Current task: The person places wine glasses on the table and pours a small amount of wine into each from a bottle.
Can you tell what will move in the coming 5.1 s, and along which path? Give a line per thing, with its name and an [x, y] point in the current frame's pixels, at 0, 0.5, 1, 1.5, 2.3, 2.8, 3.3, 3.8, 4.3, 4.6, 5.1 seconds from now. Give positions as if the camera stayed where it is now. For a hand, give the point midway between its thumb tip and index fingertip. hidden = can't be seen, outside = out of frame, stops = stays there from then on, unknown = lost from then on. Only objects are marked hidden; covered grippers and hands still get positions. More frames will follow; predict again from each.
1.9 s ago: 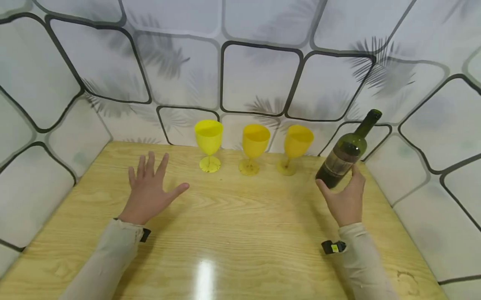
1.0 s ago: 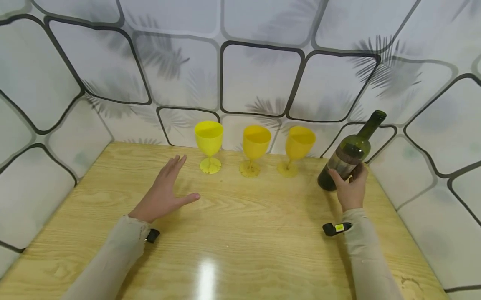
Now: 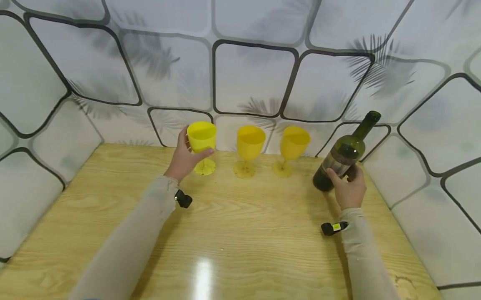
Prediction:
bright yellow plastic wine glass: [203, 146] [202, 147] [203, 159] [202, 175] [202, 177] [202, 177] [203, 178] stops
dark green wine bottle: [343, 156] [343, 156] [343, 156] [344, 156] [340, 159] [333, 162] [323, 165] [322, 165] [323, 169] [322, 170] [319, 172]
left hand: [199, 136] [202, 140] [203, 152] [203, 169] [204, 172] [205, 173] [207, 174] [202, 162] [210, 164] [211, 169] [211, 170]
right hand: [338, 164] [339, 165] [338, 165] [337, 165] [335, 168] [328, 168] [314, 171] [314, 166] [314, 166] [311, 169] [308, 173]

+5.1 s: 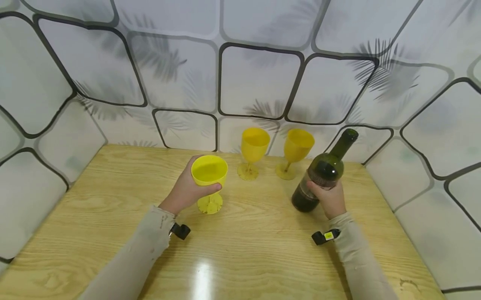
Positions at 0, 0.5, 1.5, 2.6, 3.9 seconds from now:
dark green wine bottle: [322, 174] [313, 177] [292, 187] stops
right hand: [312, 175] [300, 180] [279, 189] stops

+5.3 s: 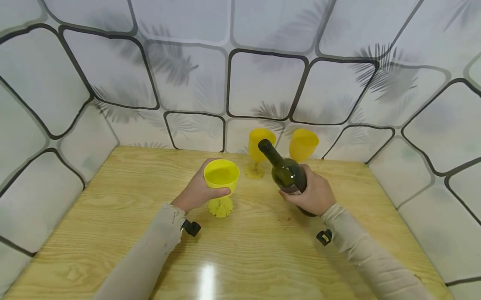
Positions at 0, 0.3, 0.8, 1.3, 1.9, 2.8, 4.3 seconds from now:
dark green wine bottle: [291, 179] [291, 178] [292, 175] [291, 172] [290, 172] [289, 171] [288, 169]

